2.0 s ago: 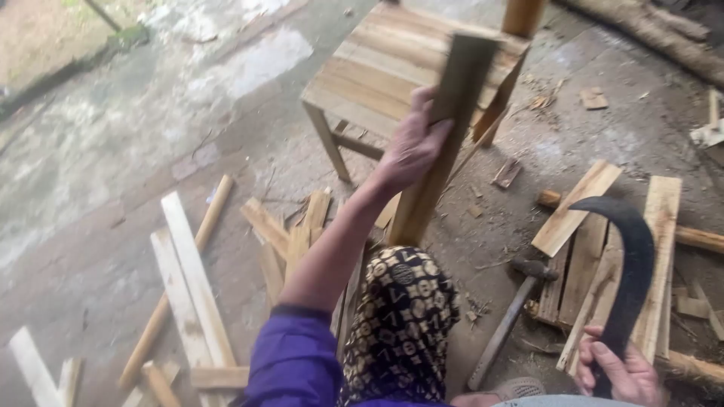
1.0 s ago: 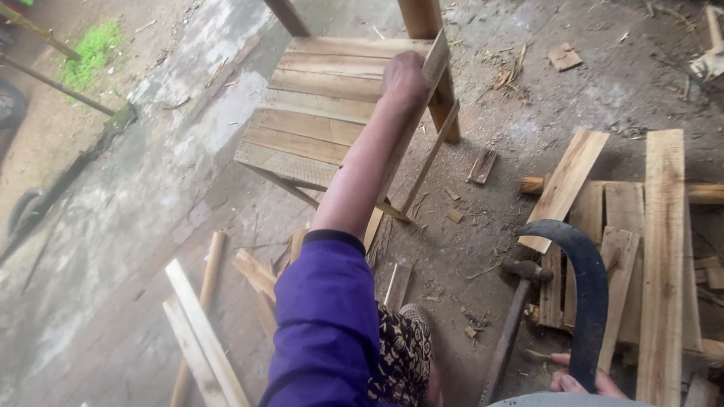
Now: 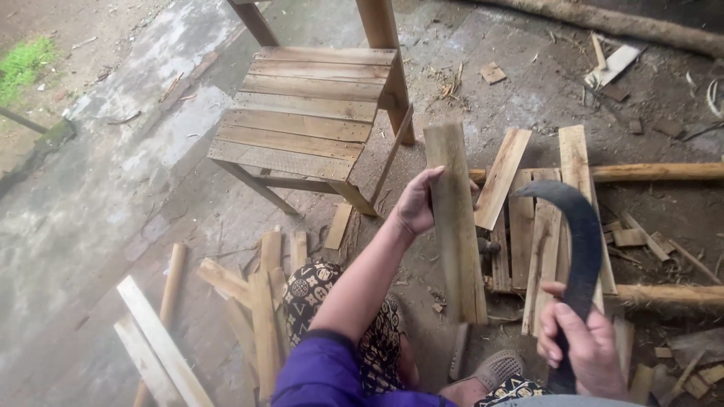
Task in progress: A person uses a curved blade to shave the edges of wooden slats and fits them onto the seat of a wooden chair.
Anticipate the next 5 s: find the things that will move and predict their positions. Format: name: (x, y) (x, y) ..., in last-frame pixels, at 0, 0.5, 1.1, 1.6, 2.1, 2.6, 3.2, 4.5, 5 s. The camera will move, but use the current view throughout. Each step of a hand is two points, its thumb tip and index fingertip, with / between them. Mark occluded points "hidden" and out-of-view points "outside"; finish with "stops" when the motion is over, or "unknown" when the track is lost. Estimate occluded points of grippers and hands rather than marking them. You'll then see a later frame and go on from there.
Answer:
short wooden slat: (456, 222) (455, 251) (471, 245) (466, 236) (458, 236) (456, 243) (445, 246) (445, 244) (444, 241)
curved billhook knife: (578, 294) (552, 286) (499, 263) (494, 257) (485, 252) (479, 259) (475, 290) (468, 274) (465, 290)
left hand: (442, 169)/(463, 163) (434, 189)/(478, 195) (477, 246)/(480, 232) (475, 246)/(473, 234) (450, 237)/(453, 230) (445, 242)/(446, 237) (432, 246)/(436, 239) stops
right hand: (560, 311)/(543, 284) (544, 293)/(526, 273) (506, 251)/(495, 231) (498, 247)/(488, 231) (486, 245)/(479, 231) (477, 265)/(486, 241) (471, 293)/(474, 298) (467, 287)/(464, 285) (470, 302)/(469, 305)

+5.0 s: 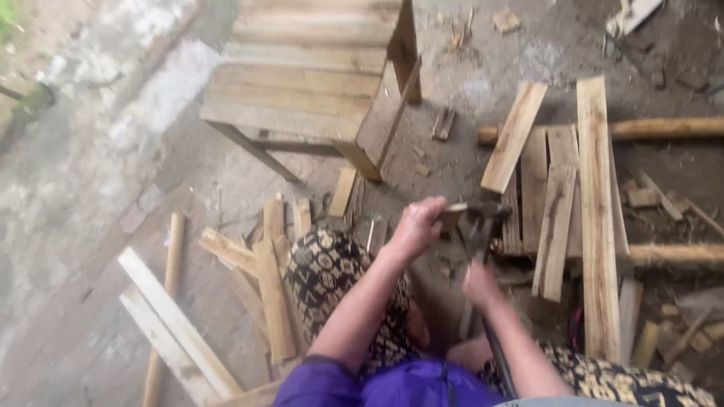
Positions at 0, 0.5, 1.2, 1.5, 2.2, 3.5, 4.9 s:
short wooden slat: (452, 215) (452, 218) (454, 218) (458, 214) (455, 217) (439, 187) (450, 202)
curved billhook knife: (472, 262) (487, 246) (485, 248) (488, 243) (479, 265) (473, 243) (481, 232)
left hand: (442, 221)/(442, 217) (439, 220)/(443, 218) (441, 223)/(445, 220) (449, 218)/(453, 216) (443, 217)/(453, 209) (428, 181)/(432, 170) (443, 203)/(447, 198)
right hand: (477, 274)/(476, 277) (484, 259)/(478, 254) (482, 258)/(476, 254) (487, 260)/(479, 256) (471, 269)/(473, 273) (466, 247)/(468, 254) (479, 243)/(470, 237)

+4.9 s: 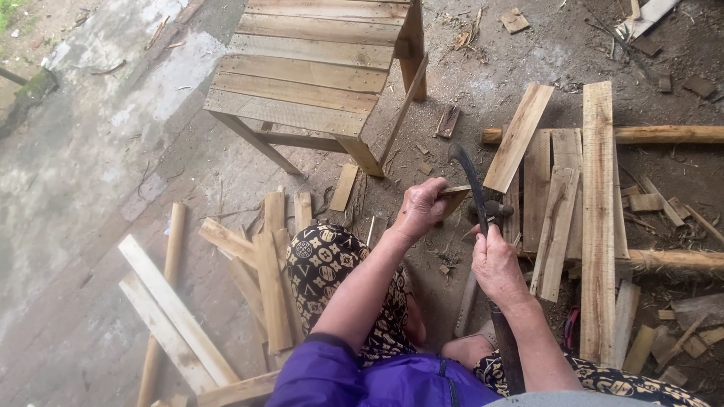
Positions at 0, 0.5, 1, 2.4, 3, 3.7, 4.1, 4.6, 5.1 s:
short wooden slat: (454, 198) (452, 201) (450, 205) (448, 193) (452, 189) (460, 193) (490, 215) (484, 241) (478, 226)
curved billhook knife: (484, 230) (478, 229) (473, 236) (468, 242) (468, 237) (536, 252) (605, 274) (549, 263) (511, 253)
left hand: (446, 199)/(451, 194) (444, 199)/(450, 193) (448, 200)/(446, 196) (438, 194)/(442, 191) (447, 187)/(445, 185) (408, 155)/(406, 152) (413, 165)/(409, 159) (500, 250)/(523, 234) (471, 227)/(481, 218)
right hand: (481, 240)/(473, 234) (476, 241)/(469, 238) (468, 244)/(464, 246) (463, 243)/(457, 243) (465, 237)/(457, 241) (521, 238)/(523, 230) (581, 263)/(582, 267) (517, 253)/(521, 255) (504, 249)/(495, 240)

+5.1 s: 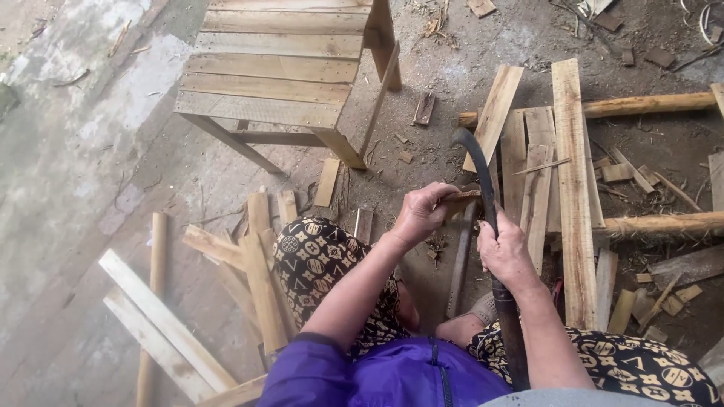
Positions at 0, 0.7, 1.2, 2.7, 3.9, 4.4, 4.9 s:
short wooden slat: (459, 202) (460, 194) (451, 192) (438, 198) (437, 195) (429, 199) (429, 194)
curved billhook knife: (492, 226) (481, 219) (470, 216) (462, 223) (454, 229) stops
left hand: (453, 204)/(461, 194) (453, 199)/(459, 187) (445, 195)/(449, 190) (431, 200)/(438, 191) (430, 199)/(434, 193) (416, 202)/(423, 198) (419, 200)/(428, 192)
right hand: (485, 223)/(476, 215) (479, 217)/(472, 195) (464, 226)/(464, 190) (456, 227)/(452, 196) (446, 234)/(454, 210) (446, 241)/(450, 222) (447, 239)/(448, 229)

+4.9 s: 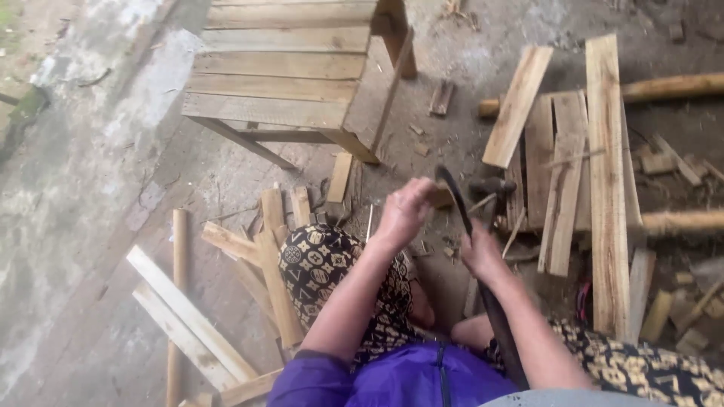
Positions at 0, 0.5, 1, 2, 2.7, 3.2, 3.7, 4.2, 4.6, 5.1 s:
short wooden slat: (439, 193) (448, 199) (455, 204) (456, 201) (452, 196) (450, 183) (443, 179) (445, 187) (451, 186) (435, 190)
left hand: (428, 199)/(437, 192) (458, 207)/(452, 179) (455, 192)/(450, 187) (453, 202)/(455, 192) (448, 199)/(449, 194) (440, 189)/(445, 182) (428, 188)/(430, 182) (437, 189)/(440, 180) (467, 184)/(459, 180) (427, 145)/(423, 145)
right hand: (461, 237)/(462, 226) (464, 228)/(457, 213) (478, 232)/(477, 203) (479, 241)/(475, 204) (474, 239)/(472, 201) (475, 237)/(471, 194) (464, 229)/(464, 201) (463, 220)/(463, 234) (460, 231)/(454, 236) (466, 235)/(451, 227)

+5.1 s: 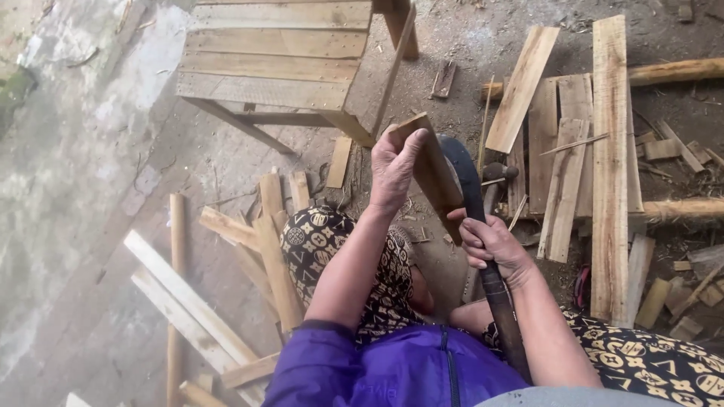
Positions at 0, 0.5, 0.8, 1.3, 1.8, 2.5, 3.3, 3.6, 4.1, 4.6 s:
short wooden slat: (436, 175) (425, 168) (421, 167) (488, 279) (486, 208) (464, 182) (458, 180) (458, 180) (452, 180) (438, 185)
curved billhook knife: (477, 220) (467, 252) (473, 246) (503, 236) (529, 216) (497, 207) (490, 208) (488, 211) (481, 209) (465, 228)
left hand: (428, 130)/(423, 130) (436, 120)/(430, 113) (410, 133)/(406, 126) (512, 317)/(508, 316) (472, 214)/(442, 151) (462, 186)/(465, 179) (462, 188)/(461, 179) (458, 186)/(460, 176) (451, 188)/(453, 179) (433, 191)/(440, 179)
right hand: (466, 223)/(451, 214) (460, 249)/(449, 251) (467, 245)/(457, 244) (507, 214)/(464, 223) (498, 218)/(508, 197) (490, 202)/(483, 173) (482, 208)/(479, 180) (481, 209)/(476, 177) (475, 206)/(484, 172) (455, 227)/(467, 208)

